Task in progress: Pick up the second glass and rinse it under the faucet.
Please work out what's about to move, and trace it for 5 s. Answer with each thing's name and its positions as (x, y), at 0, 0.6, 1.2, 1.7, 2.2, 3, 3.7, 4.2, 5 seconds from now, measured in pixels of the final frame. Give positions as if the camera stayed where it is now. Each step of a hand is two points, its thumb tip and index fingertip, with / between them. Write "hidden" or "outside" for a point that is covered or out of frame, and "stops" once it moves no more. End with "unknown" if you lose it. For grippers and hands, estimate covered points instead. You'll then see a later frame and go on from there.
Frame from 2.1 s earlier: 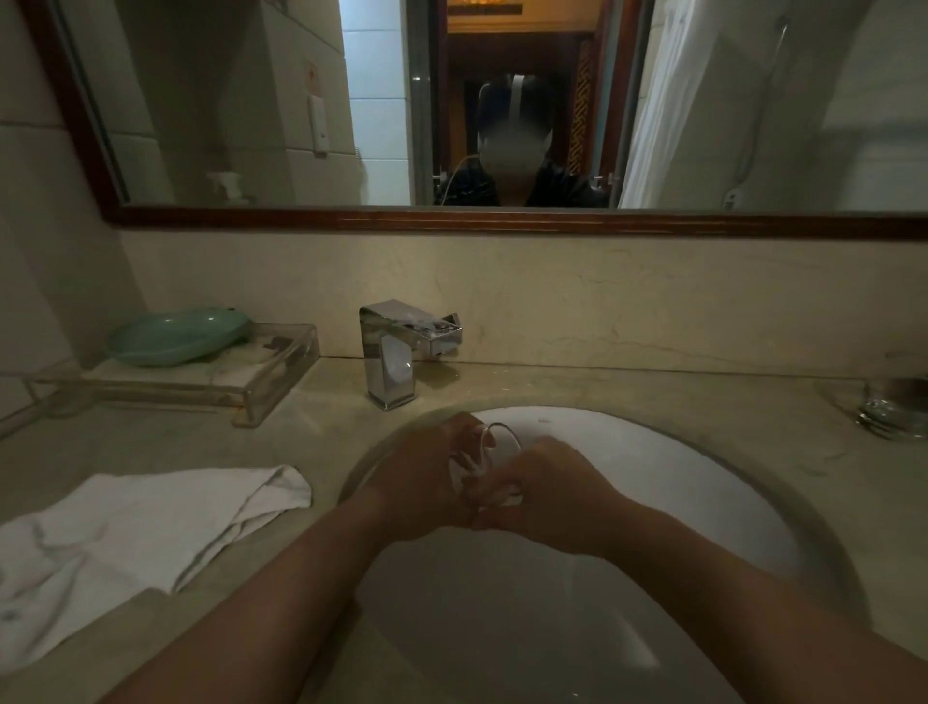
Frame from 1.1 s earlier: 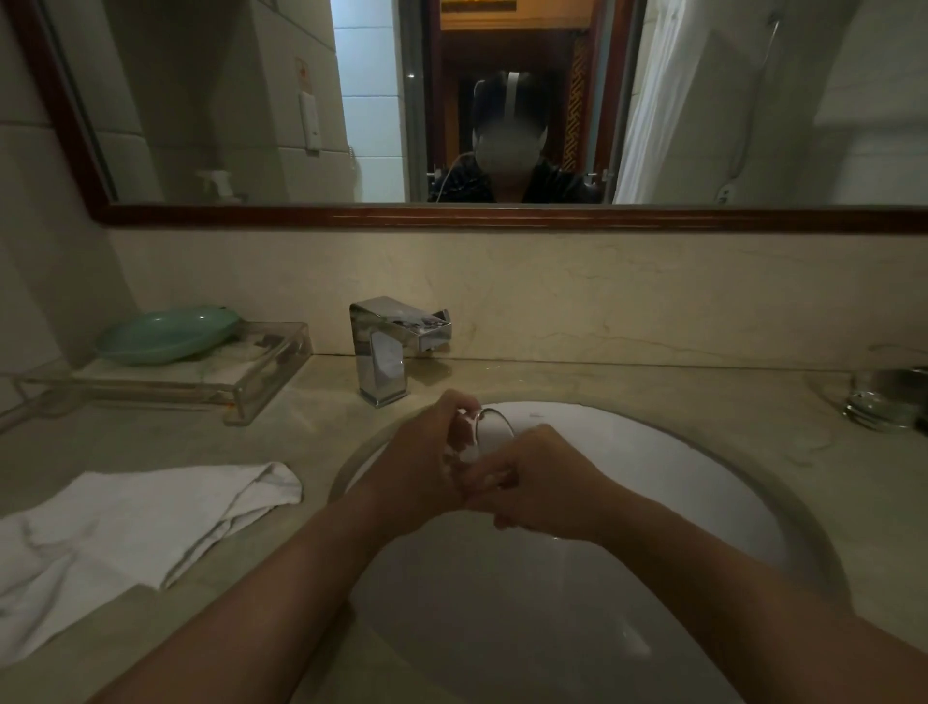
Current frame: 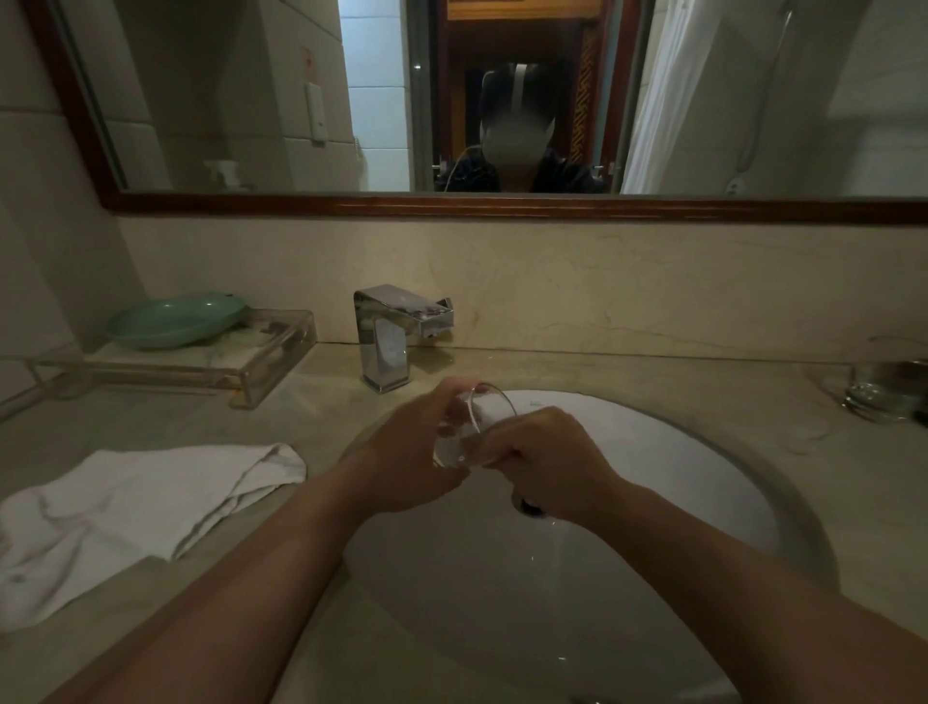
small clear glass cup: (474, 425) (472, 425) (472, 425) (475, 432) (466, 421) (469, 429) (468, 438) (477, 433) (456, 419)
left hand: (476, 461)/(486, 386) (485, 470)/(472, 395) (480, 462)/(481, 388) (476, 479)/(475, 400) (466, 454)/(464, 401) (452, 471)/(467, 404) (479, 490)/(478, 428) (474, 483)/(468, 413) (449, 458)/(459, 406)
right hand: (483, 445)/(459, 440) (470, 463)/(455, 456) (475, 486)/(444, 446) (466, 477)/(451, 455) (467, 462)/(446, 434) (493, 483)/(446, 450) (473, 477)/(450, 453) (461, 473)/(451, 457) (481, 466)/(456, 407)

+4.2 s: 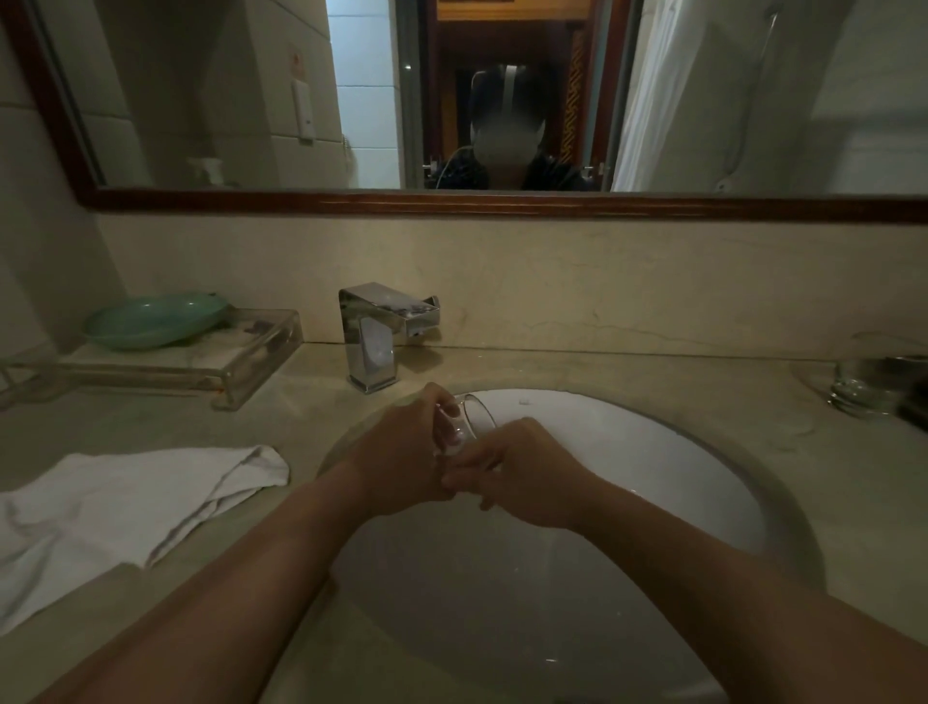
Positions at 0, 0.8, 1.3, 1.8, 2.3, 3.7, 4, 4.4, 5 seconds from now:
small clear glass cup: (464, 433) (444, 418) (454, 430) (454, 456) (457, 448) (411, 401) (417, 402) (413, 409) (414, 426)
left hand: (461, 483)/(455, 412) (436, 459)/(446, 405) (451, 457)/(459, 408) (453, 492)/(465, 424) (419, 430)/(467, 402) (412, 356)/(438, 387) (418, 360)/(445, 392) (420, 368)/(438, 403) (421, 374)/(442, 414)
right hand: (448, 474)/(437, 457) (468, 466)/(443, 406) (471, 503)/(438, 442) (482, 486)/(454, 449) (489, 472)/(465, 479) (429, 297)/(421, 296) (438, 304)/(424, 308) (439, 302)/(427, 301) (455, 340)/(462, 321)

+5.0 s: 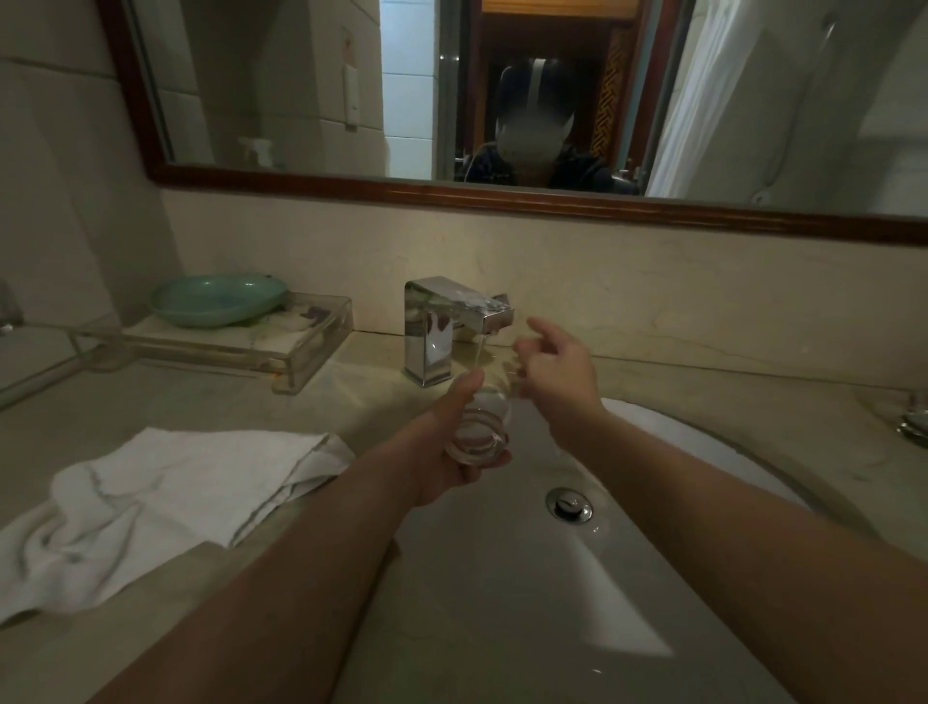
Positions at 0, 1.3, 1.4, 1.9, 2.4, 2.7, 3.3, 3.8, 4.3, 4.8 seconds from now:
small clear glass cup: (478, 425) (487, 446) (489, 450) (482, 459) (483, 461) (488, 454) (485, 452) (488, 451) (483, 453) (488, 448)
left hand: (490, 374)/(505, 415) (481, 401)/(499, 444) (481, 400)/(494, 449) (472, 408)/(475, 437) (483, 415)/(483, 442) (477, 419)/(482, 461) (479, 413)/(484, 444) (483, 407)/(478, 437) (507, 418)/(493, 439) (496, 425)/(492, 444)
right hand: (520, 341)/(525, 321) (515, 409)/(476, 449) (514, 414)/(472, 456) (503, 426)/(480, 448) (509, 420)/(485, 438) (504, 416)/(472, 444) (506, 427)/(475, 433) (511, 425)/(481, 444) (489, 426)/(465, 456) (518, 426)/(491, 444)

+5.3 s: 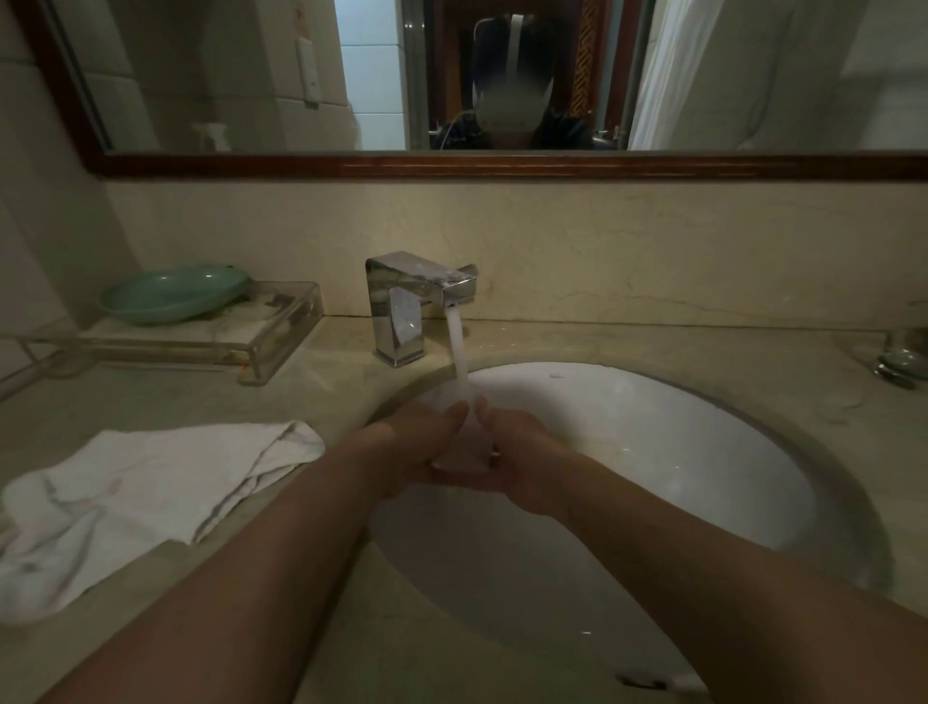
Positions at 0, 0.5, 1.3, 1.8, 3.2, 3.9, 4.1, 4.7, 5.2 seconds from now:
small clear glass cup: (463, 430) (462, 425) (461, 421) (460, 418) (457, 409) (461, 420) (461, 421) (498, 432) (506, 423)
left hand: (473, 402)/(471, 418) (468, 379)/(478, 400) (449, 383)/(466, 402) (497, 393)/(484, 408) (480, 422)/(475, 418) (467, 475)/(477, 416) (468, 476)/(477, 415) (485, 477)/(504, 396) (503, 457)/(524, 380)
right hand: (475, 399)/(455, 419) (497, 395)/(450, 422) (474, 401)/(454, 398) (476, 385)/(460, 402) (488, 380)/(466, 395) (487, 338)/(482, 263) (483, 326)/(483, 263) (518, 420)/(513, 423) (489, 435)/(490, 463)

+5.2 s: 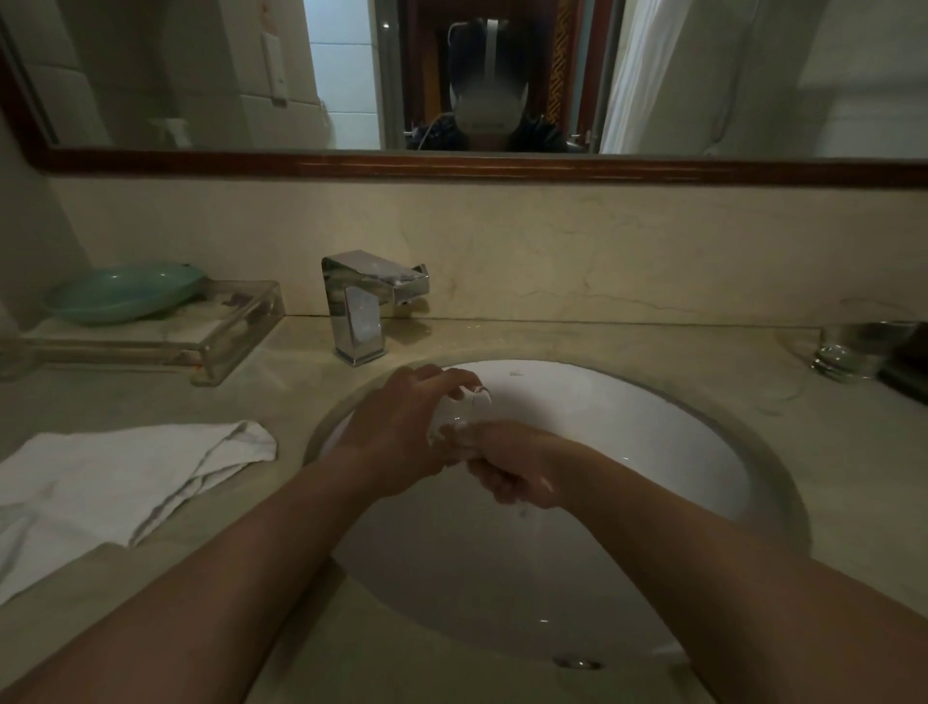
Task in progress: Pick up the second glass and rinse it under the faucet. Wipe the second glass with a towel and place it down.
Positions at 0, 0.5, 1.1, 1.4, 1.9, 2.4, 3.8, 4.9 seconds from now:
small clear glass cup: (461, 420) (467, 400) (450, 399) (459, 393) (452, 383) (426, 373) (3, 448) (443, 330)
white hand towel: (104, 491) (104, 491) (104, 491) (104, 491) (104, 491) (104, 491) (242, 426) (460, 329)
left hand: (459, 453)/(478, 377) (463, 423)/(451, 328) (484, 445)/(457, 349) (486, 444)/(463, 334) (489, 445)/(458, 342) (463, 409)/(421, 366) (93, 482)/(15, 420) (491, 349)/(438, 303)
right hand: (445, 431)/(446, 459) (454, 415)/(434, 419) (454, 390)/(448, 374) (467, 381)/(456, 383) (479, 379)/(465, 412) (480, 348)/(453, 386) (290, 326)/(272, 339) (495, 292)/(430, 292)

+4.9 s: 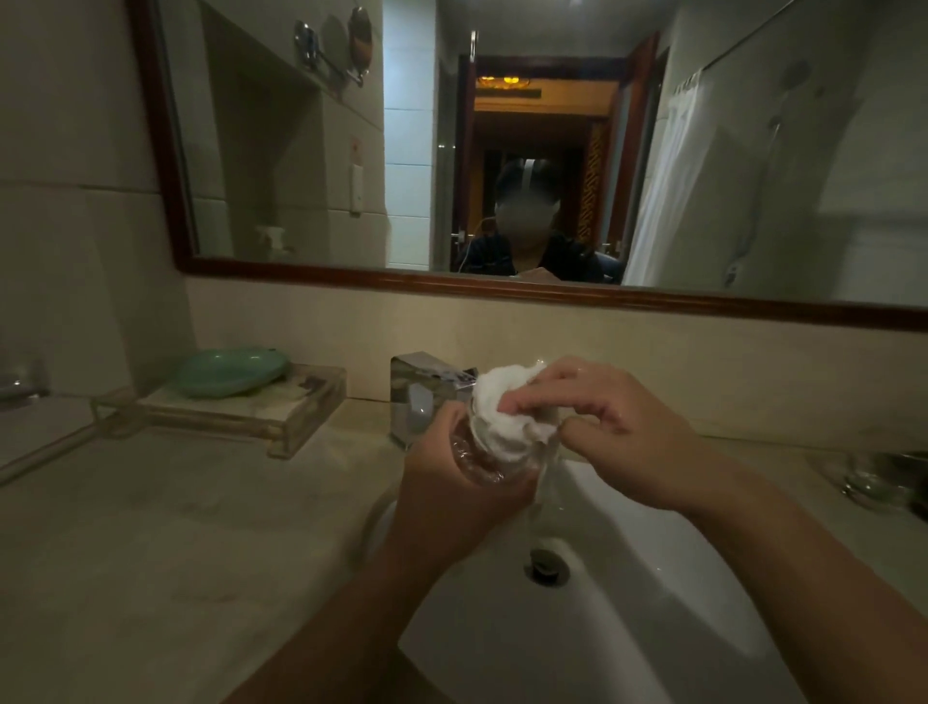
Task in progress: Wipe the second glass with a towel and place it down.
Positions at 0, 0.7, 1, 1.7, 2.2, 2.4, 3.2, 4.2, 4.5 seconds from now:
small clear glass cup: (500, 435) (476, 439) (485, 459) (474, 457) (488, 481) (491, 487) (494, 449) (505, 422) (500, 432)
white hand towel: (515, 435) (506, 463) (522, 491) (518, 481) (540, 530) (551, 552) (534, 530) (597, 569) (530, 519)
left hand: (541, 456)/(497, 412) (523, 476)/(481, 407) (492, 475)/(482, 418) (491, 500)/(472, 448) (483, 519)/(476, 459) (489, 505)/(481, 452) (516, 476)/(492, 413) (491, 425)/(481, 385) (481, 449)/(486, 392)
right hand: (548, 412)/(498, 408) (497, 495)/(442, 421) (526, 493)/(465, 458) (528, 492)/(487, 421) (541, 511)/(489, 485) (524, 529)/(474, 495) (493, 510)/(481, 487) (543, 495)/(539, 499) (482, 484)/(496, 491)

